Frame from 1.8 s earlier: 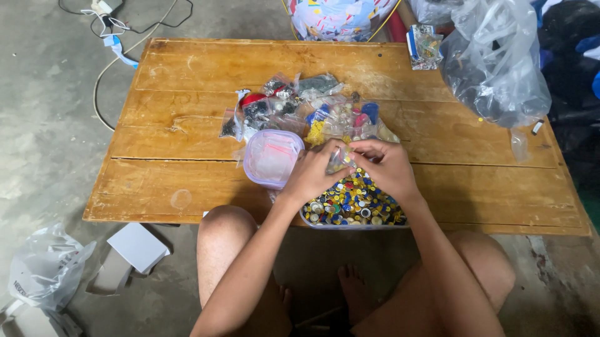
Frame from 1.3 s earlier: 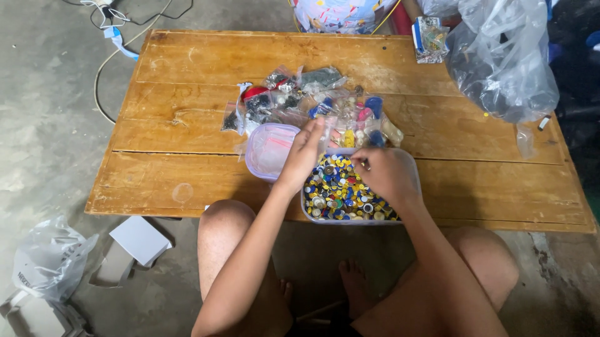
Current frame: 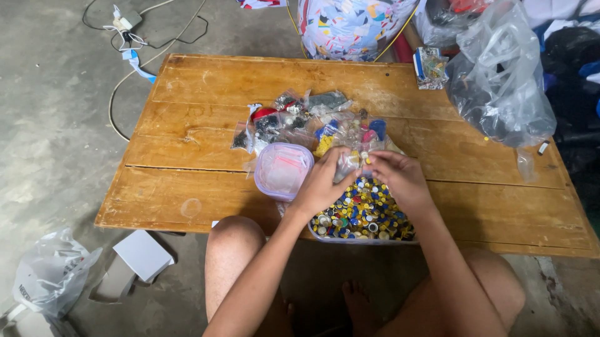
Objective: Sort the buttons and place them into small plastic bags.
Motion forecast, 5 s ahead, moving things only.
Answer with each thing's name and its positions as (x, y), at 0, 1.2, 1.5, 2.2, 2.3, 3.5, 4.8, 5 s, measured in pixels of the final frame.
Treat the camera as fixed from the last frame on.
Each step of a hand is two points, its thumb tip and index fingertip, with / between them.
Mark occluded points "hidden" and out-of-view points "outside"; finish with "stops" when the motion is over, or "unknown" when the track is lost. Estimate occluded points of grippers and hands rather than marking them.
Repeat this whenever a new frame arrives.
small clear zip bag: (346, 166) (324, 156) (323, 159) (328, 160) (328, 161) (344, 170) (322, 160) (326, 160)
left hand: (360, 172)/(352, 153) (313, 133)/(329, 135) (309, 135)/(329, 137) (322, 137)/(332, 141) (323, 138)/(332, 143) (360, 166)/(360, 157) (313, 133)/(329, 138) (320, 135)/(331, 141)
right hand: (369, 159)/(368, 152) (365, 193)/(364, 195) (352, 192)/(351, 186) (355, 198)/(353, 197) (358, 198)/(354, 197) (375, 160)/(373, 154) (345, 202)/(342, 200) (343, 207)/(340, 203)

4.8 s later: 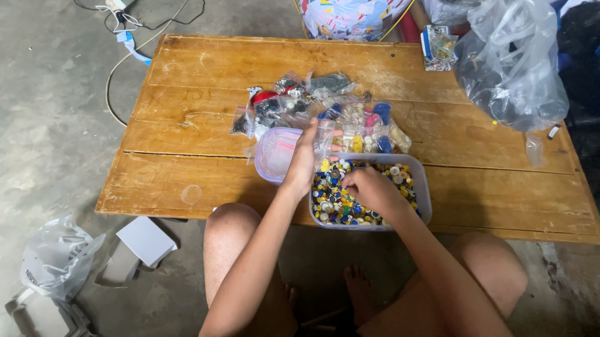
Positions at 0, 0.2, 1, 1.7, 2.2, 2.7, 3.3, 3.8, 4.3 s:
small clear zip bag: (324, 147) (328, 147) (349, 160) (353, 161) (350, 162) (353, 162) (353, 163) (352, 162) (354, 157)
left hand: (315, 118)/(331, 124) (321, 120)/(333, 127) (360, 150)/(363, 156) (366, 164)/(366, 146) (366, 165)/(367, 146) (369, 165)/(370, 147) (368, 167)/(369, 146) (368, 168)/(369, 146) (365, 164)/(367, 143)
right hand: (348, 190)/(344, 188) (346, 195)/(342, 191) (370, 159)/(368, 147) (376, 159)/(368, 150) (377, 162)/(366, 151) (374, 159)/(366, 150) (376, 156)/(367, 151) (373, 154)/(363, 152) (378, 151)/(369, 146)

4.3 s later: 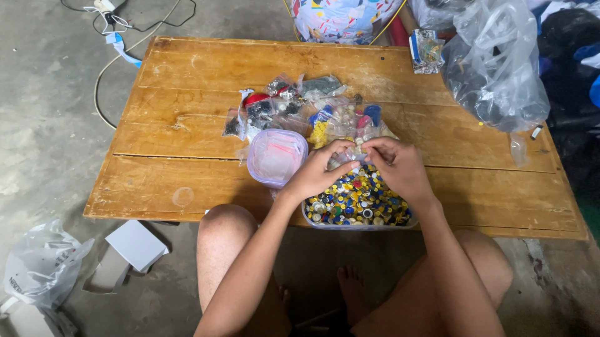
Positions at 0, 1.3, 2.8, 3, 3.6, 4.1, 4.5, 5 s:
small clear zip bag: (346, 157) (316, 144) (340, 154) (342, 156) (352, 143) (342, 150) (333, 146) (330, 152)
yellow button: hidden hidden (367, 142) (355, 150) hidden hidden hidden hidden
left hand: (357, 164)/(358, 143) (306, 121)/(328, 128) (354, 156)/(350, 138) (357, 156)/(358, 145) (353, 160)/(352, 149) (352, 154)/(348, 138) (347, 143)/(338, 130) (329, 133)/(341, 134)
right hand: (369, 152)/(360, 147) (336, 196)/(334, 187) (368, 143)/(370, 137) (360, 147)/(357, 143) (378, 137)/(377, 135) (364, 142)/(358, 134) (352, 192)/(351, 185) (350, 186)/(352, 186)

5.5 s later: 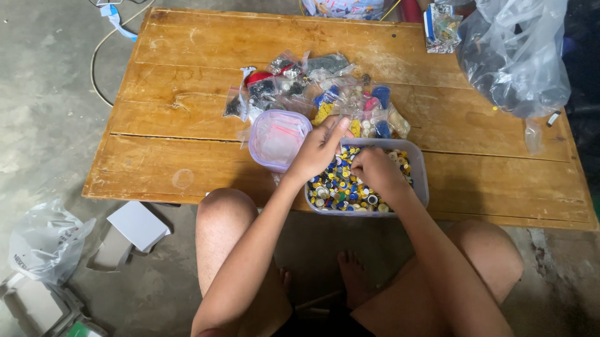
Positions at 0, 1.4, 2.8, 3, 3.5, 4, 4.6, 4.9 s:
small clear zip bag: (337, 136) (337, 137) (349, 157) (345, 156) (342, 144) (333, 136) (333, 139) (334, 141)
left hand: (345, 121)/(351, 133) (357, 139)/(356, 125) (356, 133)/(364, 149) (353, 128)/(363, 149) (349, 124)/(360, 137) (335, 116)/(348, 129) (336, 112)/(346, 130) (336, 115)/(343, 131)
right hand: (353, 171)/(351, 174) (361, 140)/(361, 132) (355, 148)/(351, 145) (349, 155)/(346, 147) (369, 130)/(367, 132) (357, 169)/(357, 169) (347, 161)/(344, 160) (344, 162)/(343, 160)

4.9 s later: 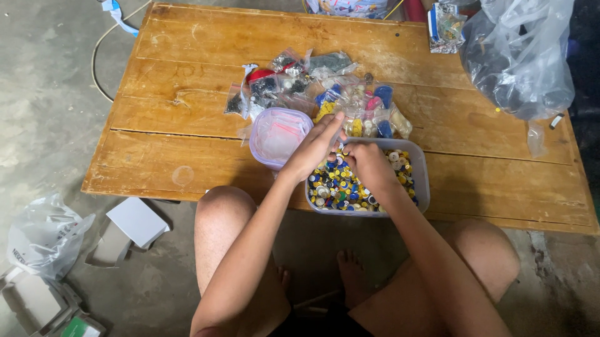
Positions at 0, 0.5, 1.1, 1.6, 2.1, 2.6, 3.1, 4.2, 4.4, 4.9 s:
small clear zip bag: (337, 139) (339, 136) (339, 140) (337, 140) (344, 143) (347, 142) (327, 132) (330, 130) stops
left hand: (340, 112)/(346, 128) (341, 112)/(349, 125) (347, 110)/(352, 130) (345, 111)/(349, 129) (365, 152)/(357, 130) (371, 147)/(366, 134) (318, 104)/(342, 112) stops
right hand: (347, 160)/(346, 158) (348, 159)/(346, 155) (344, 164)/(341, 159) (344, 164)/(340, 162) (369, 135)/(368, 128) (371, 143)/(356, 133) (337, 169)/(332, 162) (332, 183)/(332, 180) (336, 175)/(336, 177) (328, 187)/(324, 185)

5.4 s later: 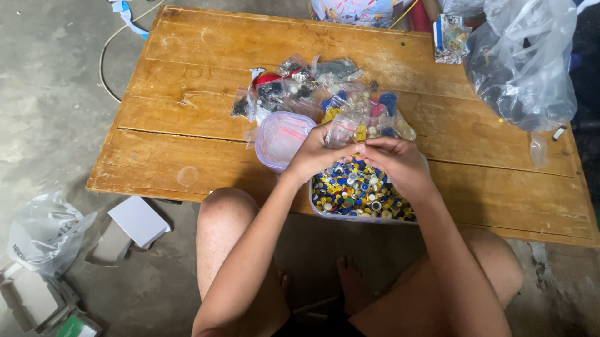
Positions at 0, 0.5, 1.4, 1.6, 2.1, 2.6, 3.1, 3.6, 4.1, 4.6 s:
small clear zip bag: (340, 137) (332, 130) (354, 142) (353, 141) (347, 143) (353, 135) (341, 133) (337, 132) (338, 134) (334, 143)
yellow button: hidden (362, 139) (379, 129) (379, 129) (365, 139) hidden hidden hidden hidden hidden
left hand: (363, 148)/(357, 140) (361, 143)/(355, 127) (353, 126)/(365, 141) (364, 135)/(370, 135) (372, 146)/(370, 134) (350, 122)/(363, 132) (336, 117)/(349, 127) (330, 112)/(347, 124) (330, 113)/(348, 127) (336, 110)/(355, 125)
right hand: (362, 151)/(362, 142) (365, 142)/(364, 135) (382, 131)/(383, 122) (380, 130)/(381, 123) (371, 141)/(363, 134) (379, 136)/(375, 130) (357, 177)/(370, 165) (362, 167)/(360, 156) (346, 176)/(344, 164) (337, 187)/(340, 165)

